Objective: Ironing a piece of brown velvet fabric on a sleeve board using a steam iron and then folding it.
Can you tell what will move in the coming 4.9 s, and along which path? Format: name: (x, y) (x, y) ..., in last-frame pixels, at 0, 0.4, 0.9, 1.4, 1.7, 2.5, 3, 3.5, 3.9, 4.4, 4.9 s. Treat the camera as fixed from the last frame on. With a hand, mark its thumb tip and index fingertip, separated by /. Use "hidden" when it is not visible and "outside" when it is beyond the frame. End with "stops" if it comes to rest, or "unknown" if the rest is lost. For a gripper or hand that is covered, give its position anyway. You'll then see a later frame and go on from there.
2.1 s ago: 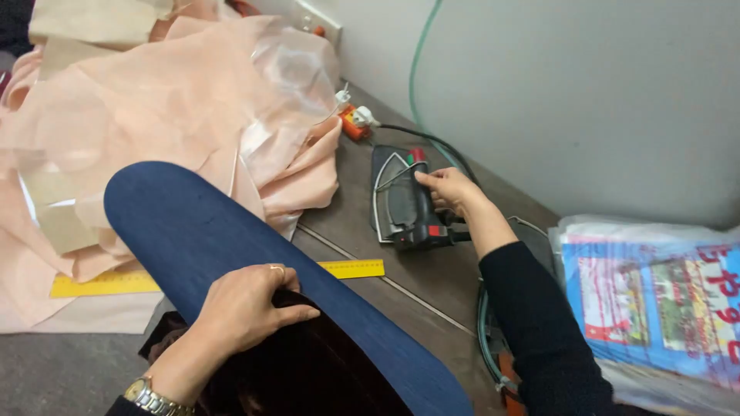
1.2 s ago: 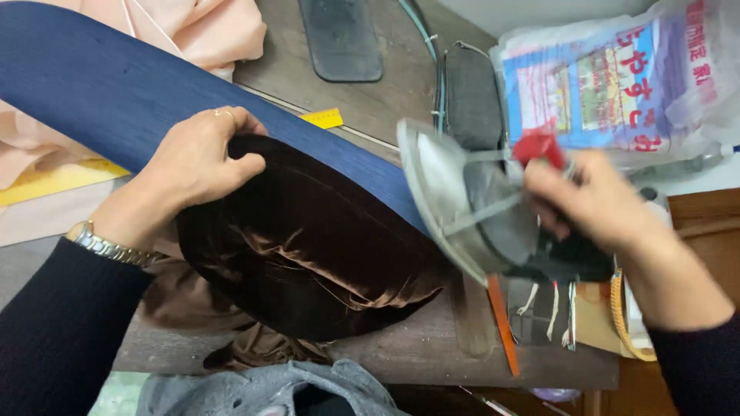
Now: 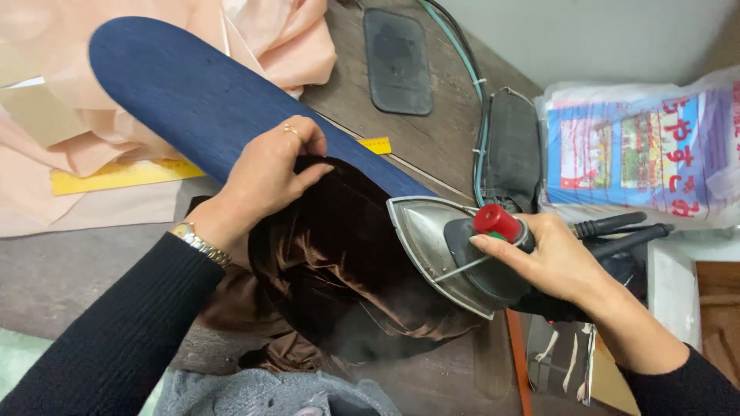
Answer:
steam iron: (474, 257) (459, 249) (475, 267) (485, 269) (472, 260) (463, 252) (529, 238) (422, 73) (412, 73) (420, 81) (420, 81)
brown velvet fabric: (341, 272) (333, 280) (330, 279) (324, 278) (328, 276) (324, 280) (345, 274) (334, 212) (356, 241) (367, 274) (371, 277)
left hand: (324, 170)/(320, 153) (329, 169)/(317, 166) (326, 160)/(318, 165) (326, 161)/(318, 166) (324, 160)/(318, 165) (325, 160)/(317, 166) (327, 166)/(318, 168) (331, 163)/(324, 167) (330, 156)/(321, 160) (362, 191)/(349, 156) (355, 189)/(350, 188)
right hand: (480, 244)/(497, 257) (461, 229)/(492, 249) (477, 248)/(515, 268) (486, 249)/(531, 268) (476, 246)/(511, 267) (467, 234)/(494, 257) (541, 199)/(571, 229) (419, 38)/(435, 56) (432, 46)/(443, 44) (475, 283)/(480, 274) (486, 300)/(490, 303)

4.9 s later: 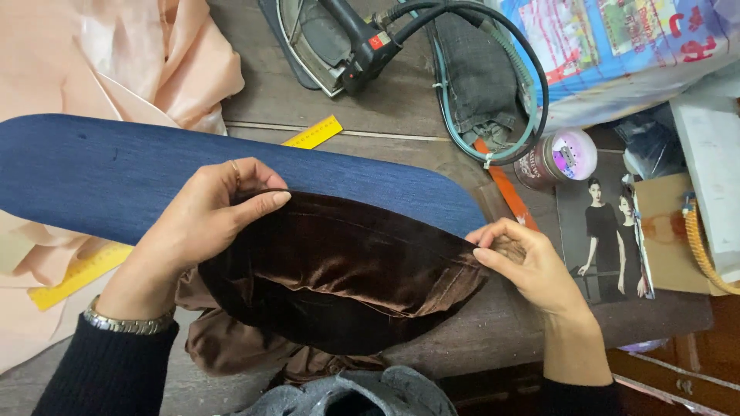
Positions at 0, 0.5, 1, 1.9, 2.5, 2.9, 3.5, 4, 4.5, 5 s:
brown velvet fabric: (341, 277) (340, 278) (356, 283) (340, 284) (341, 289) (366, 312) (384, 333) (376, 355) (394, 357) (383, 351)
left hand: (286, 198)/(283, 198) (286, 203)/(289, 188) (337, 199)/(340, 177) (288, 234)/(277, 188) (270, 227)/(260, 219) (323, 245)/(317, 226) (350, 272)/(349, 262) (383, 297)/(396, 281) (369, 358)/(369, 327) (271, 396)/(281, 373)
right hand: (477, 252)/(483, 253) (477, 260)/(482, 242) (471, 244)/(462, 229) (462, 250)/(459, 231) (462, 256)/(456, 243) (515, 295)/(511, 275) (524, 326)/(515, 305) (483, 311)/(480, 275) (553, 343)/(548, 316) (573, 289)/(568, 267)

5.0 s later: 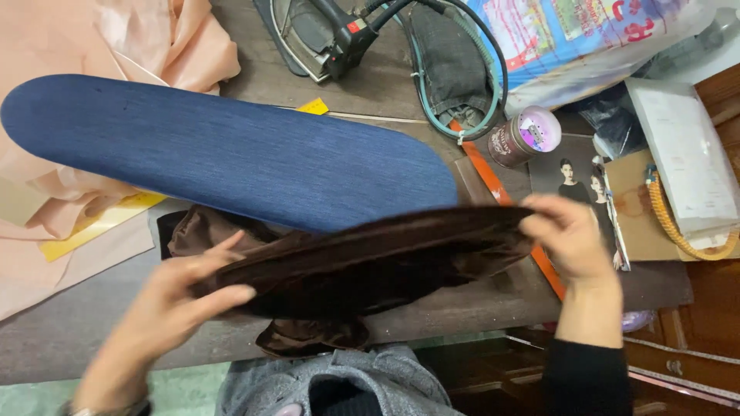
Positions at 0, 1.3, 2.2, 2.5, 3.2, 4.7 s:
steam iron: (319, 32) (319, 32) (375, 44) (460, 111) (484, 193) (463, 174)
brown velvet fabric: (353, 272) (330, 207) (316, 211) (317, 213) (300, 213) (280, 233)
left hand: (248, 295)/(259, 282) (268, 154)/(248, 152) (274, 147)/(247, 150) (257, 133)/(242, 149) (235, 139)/(246, 144) (231, 145)/(237, 132)
right hand: (526, 223)/(521, 205) (404, 52)/(400, 45) outside/(364, 4) (467, 73)/(499, 104) (476, 181)/(486, 190) (444, 156)/(468, 167)

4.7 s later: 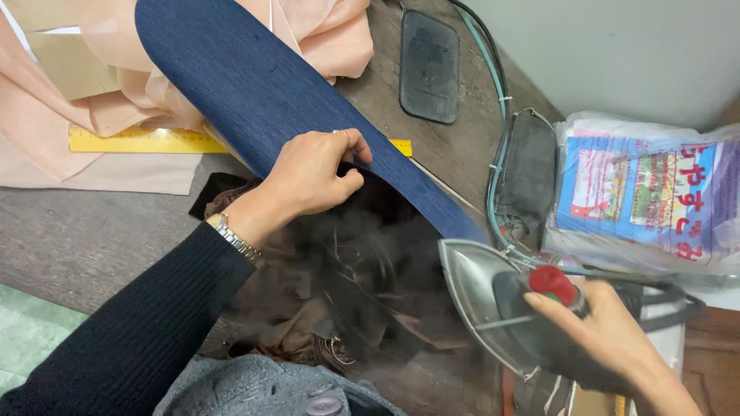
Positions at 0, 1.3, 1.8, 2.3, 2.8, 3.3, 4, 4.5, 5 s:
steam iron: (526, 314) (490, 271) (502, 288) (530, 322) (488, 274) (557, 339) (443, 85) (439, 112) (439, 112)
brown velvet fabric: (347, 283) (351, 275) (353, 274) (358, 273) (355, 269) (379, 288) (374, 217) (386, 259) (413, 297)
left hand: (351, 174)/(361, 163) (357, 177)/(366, 166) (357, 177)/(364, 165) (357, 175)/(363, 165) (357, 172)/(364, 164) (357, 178)/(365, 167) (361, 176)/(363, 171) (380, 176)/(364, 168) (447, 282)/(468, 257)
right hand: (530, 298)/(544, 320) (496, 257)/(536, 279) (509, 274)/(550, 296) (538, 309)/(577, 333) (500, 262)/(518, 287) (572, 322)/(600, 355) (451, 48)/(460, 60) (522, 243)/(502, 236) (503, 326)/(503, 327)

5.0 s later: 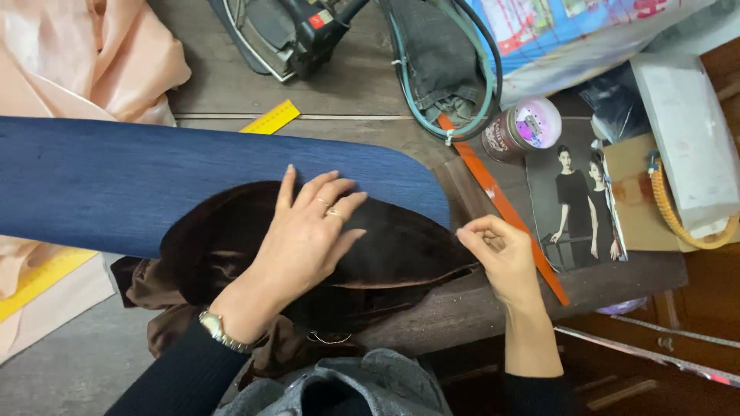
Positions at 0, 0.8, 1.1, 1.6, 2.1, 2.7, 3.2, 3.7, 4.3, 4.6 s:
brown velvet fabric: (341, 263) (360, 288) (364, 301) (360, 317) (352, 309) (354, 320) stops
left hand: (358, 232)/(362, 195) (387, 246)/(381, 247) (378, 275)/(370, 272) (373, 295)/(365, 287) (337, 270)/(338, 288) (360, 291)/(366, 292) (360, 297)/(367, 298) (358, 296)/(366, 295) stops
right hand: (457, 230)/(460, 230) (452, 254)/(457, 229) (440, 275)/(444, 274) (438, 274)/(438, 284) (438, 256)/(430, 259) (448, 267)/(440, 266) (449, 270)/(440, 272) (447, 271)/(439, 269) stops

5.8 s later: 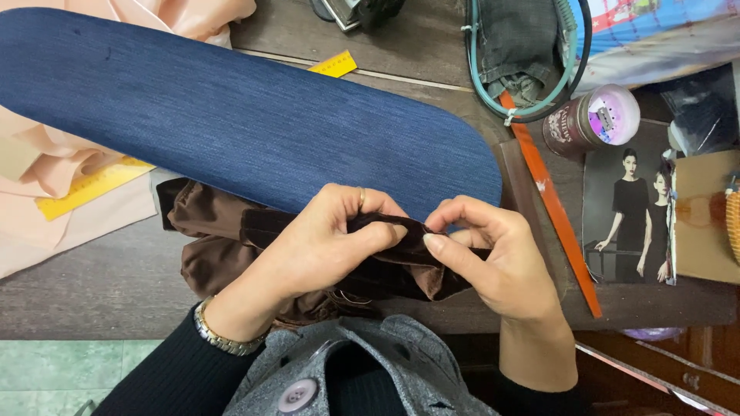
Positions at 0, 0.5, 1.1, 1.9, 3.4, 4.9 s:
brown velvet fabric: (382, 272) (381, 271) (380, 270) (378, 262) (421, 308) (320, 279)
left hand: (402, 228)/(412, 242) (400, 233)/(412, 239) (411, 223)/(409, 245) (399, 233)/(373, 242) (314, 346)/(304, 332) (94, 218)/(144, 171)
right hand: (430, 240)/(434, 240) (432, 235)/(436, 236) (433, 232)/(435, 234) (450, 222)/(453, 221) (713, 249)/(685, 267) (563, 229)/(557, 221)

